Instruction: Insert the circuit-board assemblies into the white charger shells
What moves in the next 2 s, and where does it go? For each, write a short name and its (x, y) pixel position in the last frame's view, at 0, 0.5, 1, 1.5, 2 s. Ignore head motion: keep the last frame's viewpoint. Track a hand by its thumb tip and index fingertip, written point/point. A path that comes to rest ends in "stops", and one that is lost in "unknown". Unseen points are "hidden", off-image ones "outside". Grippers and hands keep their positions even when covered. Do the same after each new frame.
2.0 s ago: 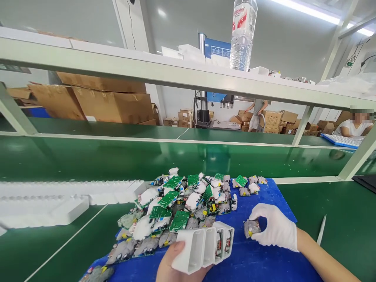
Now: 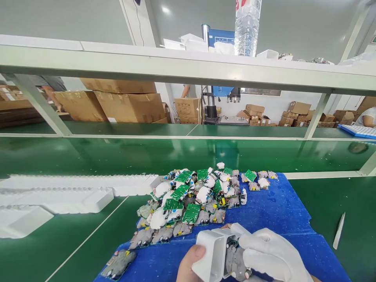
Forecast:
right hand: outside/(243, 275) (234, 277)/(243, 274) outside/(246, 281) outside/(243, 275) (245, 278)/(238, 253)

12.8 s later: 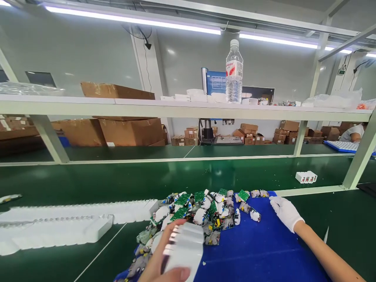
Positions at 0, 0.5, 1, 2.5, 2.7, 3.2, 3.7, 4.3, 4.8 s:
second bunch of white charger shells: (185, 249) (230, 256) hidden (222, 253) (222, 252) (223, 249) (223, 253) stops
gray-coated circuit board: hidden (272, 210) (279, 204) (251, 257) (251, 253) (250, 250) (245, 253) (246, 255) (247, 257)
white-coated circuit board: (255, 215) (255, 215) (255, 215) (255, 215) (255, 215) (255, 215) (255, 215) (255, 215) (256, 208)
left hand: (185, 260)/(182, 219) (214, 246)/(232, 235) unknown
right hand: (271, 202)/(269, 199) (276, 200)/(276, 196) (286, 199)/(287, 198) (254, 267)/(253, 252) (258, 259)/(254, 241) (257, 255)/(253, 240) (254, 258)/(252, 229) (257, 212)/(257, 201) (261, 212)/(261, 204)

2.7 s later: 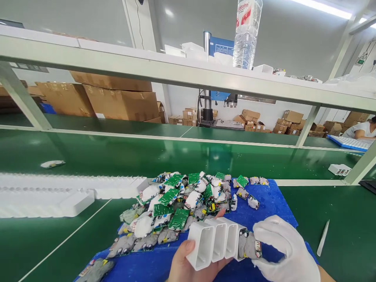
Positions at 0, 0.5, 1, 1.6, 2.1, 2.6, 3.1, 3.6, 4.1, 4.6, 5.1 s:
white-coated circuit board: (253, 202) (253, 202) (253, 202) (253, 202) (254, 195) (256, 199) (243, 253) (241, 248) (241, 246) (241, 250) (238, 256)
left hand: (192, 237)/(217, 213) (197, 230)/(220, 215) (194, 236)/(218, 217) (200, 231)/(225, 218) (200, 230)/(225, 217) (201, 230)/(225, 218) (200, 235)/(222, 215) (201, 239)/(222, 217) (206, 238)/(224, 220) (204, 240)/(224, 221) (200, 245)/(219, 219)
right hand: (258, 254)/(253, 232) (256, 248)/(252, 231) (251, 250)/(250, 218) (257, 200)/(256, 188) (259, 200)/(259, 192) (257, 200)/(255, 198) (253, 256)/(249, 240) (246, 258)/(238, 243) (246, 248)/(240, 247) (244, 269)/(240, 239) (242, 280)/(242, 238)

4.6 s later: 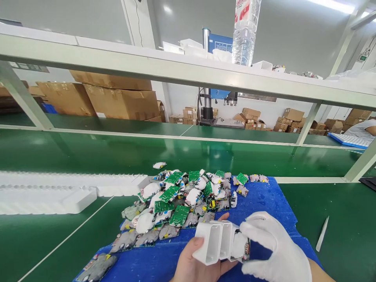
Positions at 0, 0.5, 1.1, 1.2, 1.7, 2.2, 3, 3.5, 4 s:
second bunch of white charger shells: (219, 242) (215, 243) (225, 247) (226, 251) (229, 252) (225, 245) (222, 250) (221, 246) (221, 247)
gray-coated circuit board: hidden hidden (252, 255) (251, 266) (252, 263) hidden hidden (245, 252) (244, 254)
white-coated circuit board: (240, 245) (237, 251) (241, 253) (241, 257) (240, 257) (237, 250) (237, 255) (233, 249) (232, 252)
left hand: (204, 235)/(224, 218) (200, 240)/(219, 215) (207, 236)/(232, 228) (209, 235)/(236, 231) (213, 237)/(241, 241) (212, 233)/(236, 235) (205, 239)/(227, 228) (202, 234)/(225, 222) (202, 234)/(224, 223)
right hand: (242, 263)/(240, 234) (241, 273)/(241, 233) (238, 275)/(230, 231) (244, 253)/(231, 220) (241, 238)/(227, 246) (244, 250)/(236, 230) (249, 255)/(243, 230) (253, 204)/(249, 196) (244, 206)/(252, 210)

